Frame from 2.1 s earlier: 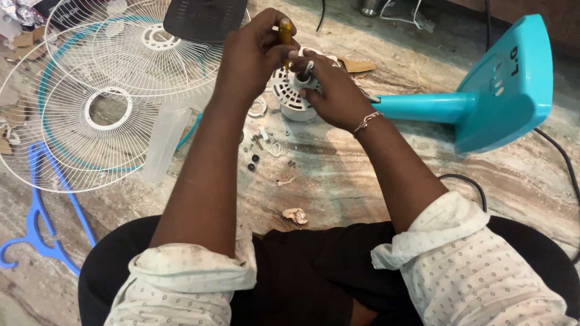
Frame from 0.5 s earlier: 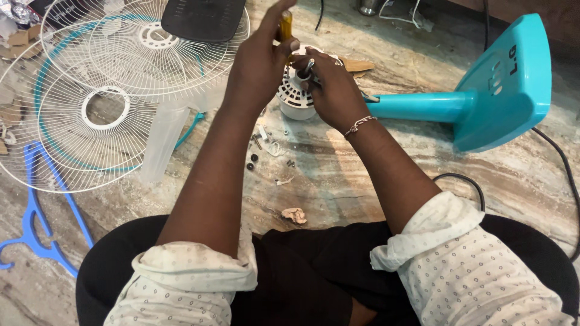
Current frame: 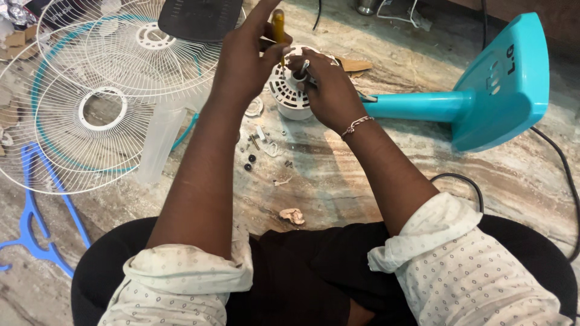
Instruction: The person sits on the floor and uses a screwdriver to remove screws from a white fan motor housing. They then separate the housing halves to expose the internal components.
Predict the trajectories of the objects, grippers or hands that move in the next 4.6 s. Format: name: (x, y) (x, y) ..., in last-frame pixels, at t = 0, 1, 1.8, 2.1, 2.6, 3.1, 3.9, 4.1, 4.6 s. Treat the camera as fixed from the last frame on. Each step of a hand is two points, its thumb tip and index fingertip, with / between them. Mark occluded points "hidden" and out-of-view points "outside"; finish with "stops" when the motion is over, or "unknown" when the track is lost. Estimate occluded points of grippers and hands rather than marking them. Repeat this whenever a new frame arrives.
yellow-handled screwdriver: (279, 33) (278, 39) (272, 46) (280, 44) (286, 28) (272, 36) (275, 49) (274, 49) (266, 40)
left hand: (287, 48)/outside (286, 33)/(281, 17) (270, 33)/(275, 0) (291, 38)/(285, 23) (305, 34)/(284, 20) (288, 21)/outside (275, 44)/(276, 12) (278, 48)/(273, 14) (270, 34)/(268, 5)

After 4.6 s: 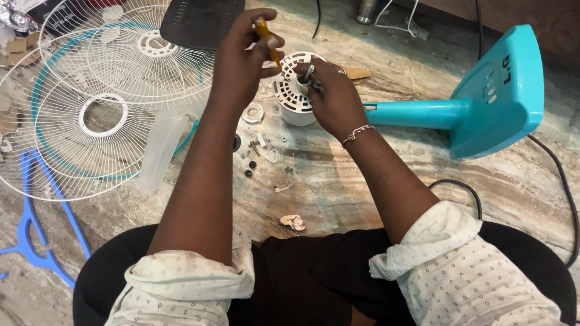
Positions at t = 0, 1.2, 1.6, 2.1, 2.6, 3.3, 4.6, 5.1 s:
yellow-handled screwdriver: (270, 47) (277, 40) (278, 41) (288, 39) (280, 37) (275, 43) (304, 38) (302, 24)
left hand: (274, 41)/(273, 13) (278, 44)/(287, 10) (278, 49)/(288, 10) (290, 51)/(288, 30) (296, 45)/(268, 31) (297, 47)/(269, 36) (329, 96)/(289, 38) (329, 101)/(307, 39)
right hand: (302, 90)/(297, 69) (302, 88)/(300, 67) (301, 89)/(296, 66) (307, 86)/(297, 65) (303, 86)/(293, 67) (298, 76)/(303, 63) (297, 26)/outside (296, 32)/outside

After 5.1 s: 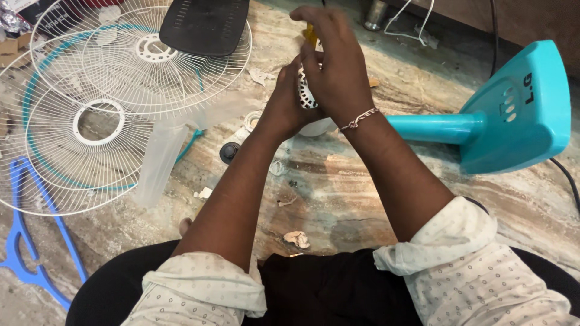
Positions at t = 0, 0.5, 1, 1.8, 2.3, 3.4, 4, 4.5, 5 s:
right hand: (303, 46)/(298, 14) (299, 51)/(291, 4) (309, 43)/outside (307, 46)/(294, 4) (314, 45)/(302, 4) (303, 47)/(306, 11) (308, 47)/(305, 10) (301, 51)/(295, 13) (310, 44)/(298, 7)

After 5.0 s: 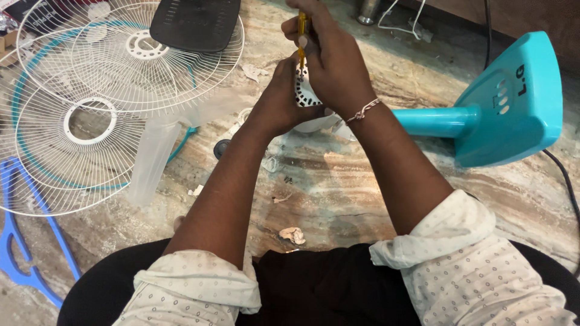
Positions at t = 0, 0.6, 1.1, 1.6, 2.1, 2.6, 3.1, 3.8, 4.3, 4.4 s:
yellow-handled screwdriver: (302, 40) (298, 41) (306, 40) (310, 39) (311, 39) (313, 37) hidden hidden hidden hidden
left hand: (330, 114)/(308, 51) (333, 114)/(307, 53) (333, 114)/(303, 48) (332, 114)/(305, 46) (316, 99)/(301, 47) (299, 78)/(298, 62) (296, 75)/(293, 75) (292, 85)/(290, 72) (292, 87)/(289, 75) (292, 90)/(287, 77)
right hand: (304, 39)/(291, 1) (293, 47)/(280, 6) (299, 38)/outside (307, 41)/(304, 11) (305, 37)/outside (311, 36)/outside (338, 64)/(317, 29) (324, 75)/(309, 49) (317, 80)/(305, 56) (321, 81)/(304, 56)

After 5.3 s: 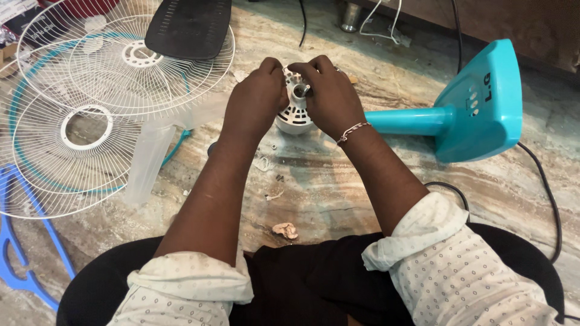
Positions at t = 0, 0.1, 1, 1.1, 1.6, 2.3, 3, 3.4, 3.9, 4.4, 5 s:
yellow-handled screwdriver: hidden hidden hidden hidden hidden (326, 115) (304, 182) stops
left hand: (282, 89)/(278, 78) (282, 91)/(275, 82) (270, 174)/(271, 173) (268, 175)/(270, 174) (271, 126)/(262, 107) (308, 122)/(272, 60) (308, 123)/(273, 59) (303, 122)/(268, 60) (302, 126)/(272, 61) (309, 124)/(271, 52) (301, 128)/(293, 58)
right hand: (313, 92)/(291, 69) (309, 97)/(287, 75) (292, 99)/(290, 87) (292, 100)/(289, 87) (295, 109)/(290, 87) (316, 103)/(313, 84) (294, 164)/(285, 153) (310, 141)/(310, 145) (299, 132)/(319, 86) (306, 125)/(315, 100) (307, 125)/(311, 106)

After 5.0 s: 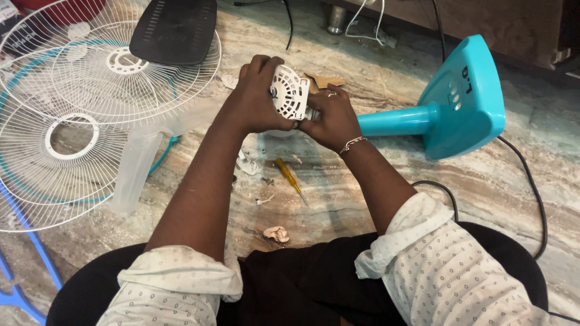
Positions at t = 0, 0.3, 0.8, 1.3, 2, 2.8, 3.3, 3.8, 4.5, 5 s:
white fan motor housing with teal stand: (286, 95) (287, 97) (286, 97) (289, 96) (281, 99) (277, 91) (275, 92) (278, 91) (278, 87) (282, 91)
left hand: (291, 127)/(281, 58) (294, 128)/(280, 60) (292, 127)/(277, 62) (319, 114)/(283, 32) (304, 97)/(249, 72) (281, 94)/(264, 99) (286, 101)/(254, 91) (274, 63)/(268, 85) (270, 79)/(254, 89) (299, 123)/(268, 71)
right hand: (297, 125)/(300, 106) (293, 125)/(298, 107) (292, 126)/(298, 104) (294, 128)/(296, 108) (289, 129)/(299, 110) (289, 121)/(298, 104) (282, 120)/(291, 100) (284, 119)/(292, 106) (281, 118)/(294, 104) (296, 124)/(304, 99)

